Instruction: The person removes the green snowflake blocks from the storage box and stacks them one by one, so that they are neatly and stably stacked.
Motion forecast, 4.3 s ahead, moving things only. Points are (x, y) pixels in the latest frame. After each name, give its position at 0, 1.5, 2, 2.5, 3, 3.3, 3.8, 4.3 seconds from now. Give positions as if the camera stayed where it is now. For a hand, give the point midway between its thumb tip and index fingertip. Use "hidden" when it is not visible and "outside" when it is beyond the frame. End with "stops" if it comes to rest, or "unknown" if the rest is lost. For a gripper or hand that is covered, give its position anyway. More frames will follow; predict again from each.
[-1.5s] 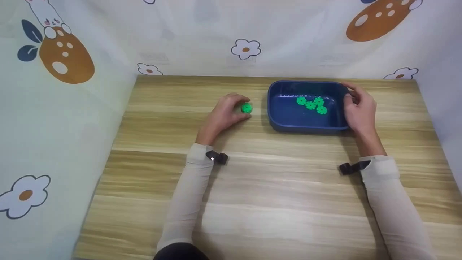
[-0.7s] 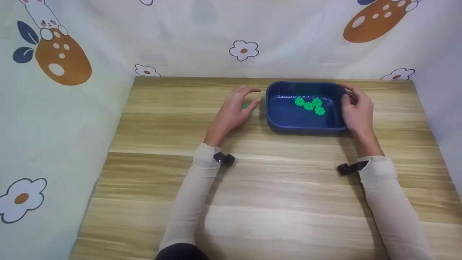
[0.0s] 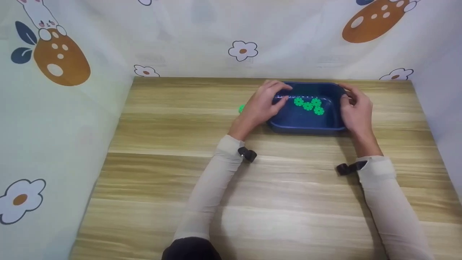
green snowflake block: (298, 102) (298, 106) (296, 108) (297, 104) (302, 93) (300, 88) (281, 92) (262, 92)
left hand: (287, 96) (299, 110) (297, 111) (300, 107) (303, 96) (300, 91) (282, 94) (262, 95)

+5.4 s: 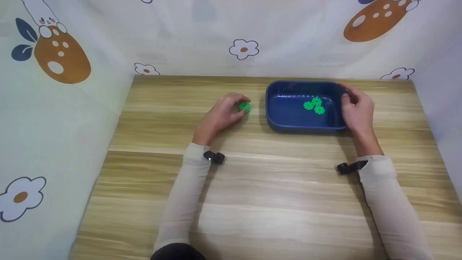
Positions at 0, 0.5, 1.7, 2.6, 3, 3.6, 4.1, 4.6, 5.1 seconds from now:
left hand: (245, 108) (246, 108) (246, 109) (253, 104) (266, 100) (290, 99) (301, 96) (311, 106) (310, 110)

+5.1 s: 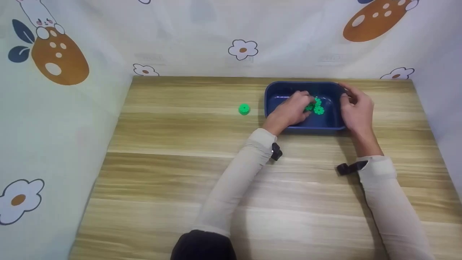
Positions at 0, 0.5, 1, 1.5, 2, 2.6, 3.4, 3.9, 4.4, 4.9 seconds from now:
green snowflake block: (308, 108) (307, 110) (307, 106) (312, 98) (312, 92) (291, 95) (266, 97) (253, 99) (249, 102) (242, 102)
left hand: (309, 110) (307, 112) (307, 109) (314, 100) (315, 96) (293, 99) (267, 99) (255, 103) (250, 104) (243, 103)

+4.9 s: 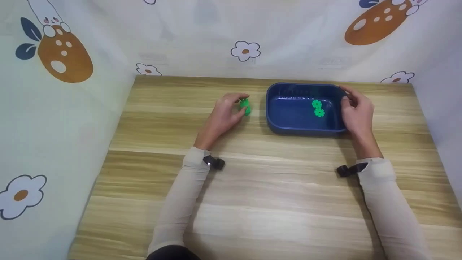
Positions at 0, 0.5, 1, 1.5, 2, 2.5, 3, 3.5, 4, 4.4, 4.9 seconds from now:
left hand: (245, 104) (246, 110) (247, 111) (246, 110) (246, 111) (246, 111) (246, 111) (251, 107) (269, 104) (287, 105) (305, 105)

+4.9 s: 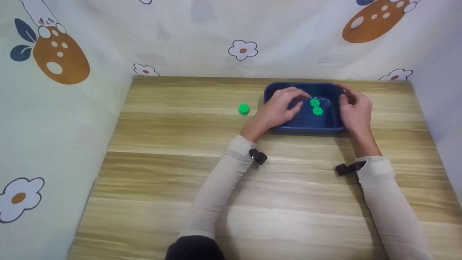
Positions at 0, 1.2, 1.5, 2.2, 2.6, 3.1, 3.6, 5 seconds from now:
green snowflake block: (318, 110) (318, 110) (318, 113) (317, 116) (314, 115) (313, 114) (316, 110) (287, 95)
left hand: (303, 103) (321, 116) (318, 118) (317, 119) (314, 120) (311, 117) (317, 112) (288, 99)

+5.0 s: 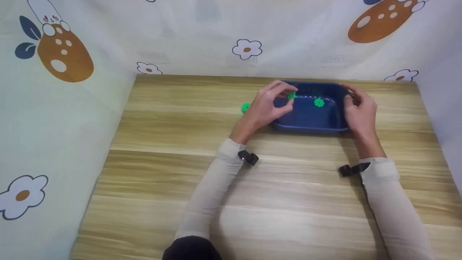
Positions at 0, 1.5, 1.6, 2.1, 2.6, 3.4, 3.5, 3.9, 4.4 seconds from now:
green snowflake block: (291, 95) (251, 95) (249, 97) (247, 103) (247, 106) stops
left hand: (292, 99) (251, 100) (250, 101) (247, 105) (247, 109) stops

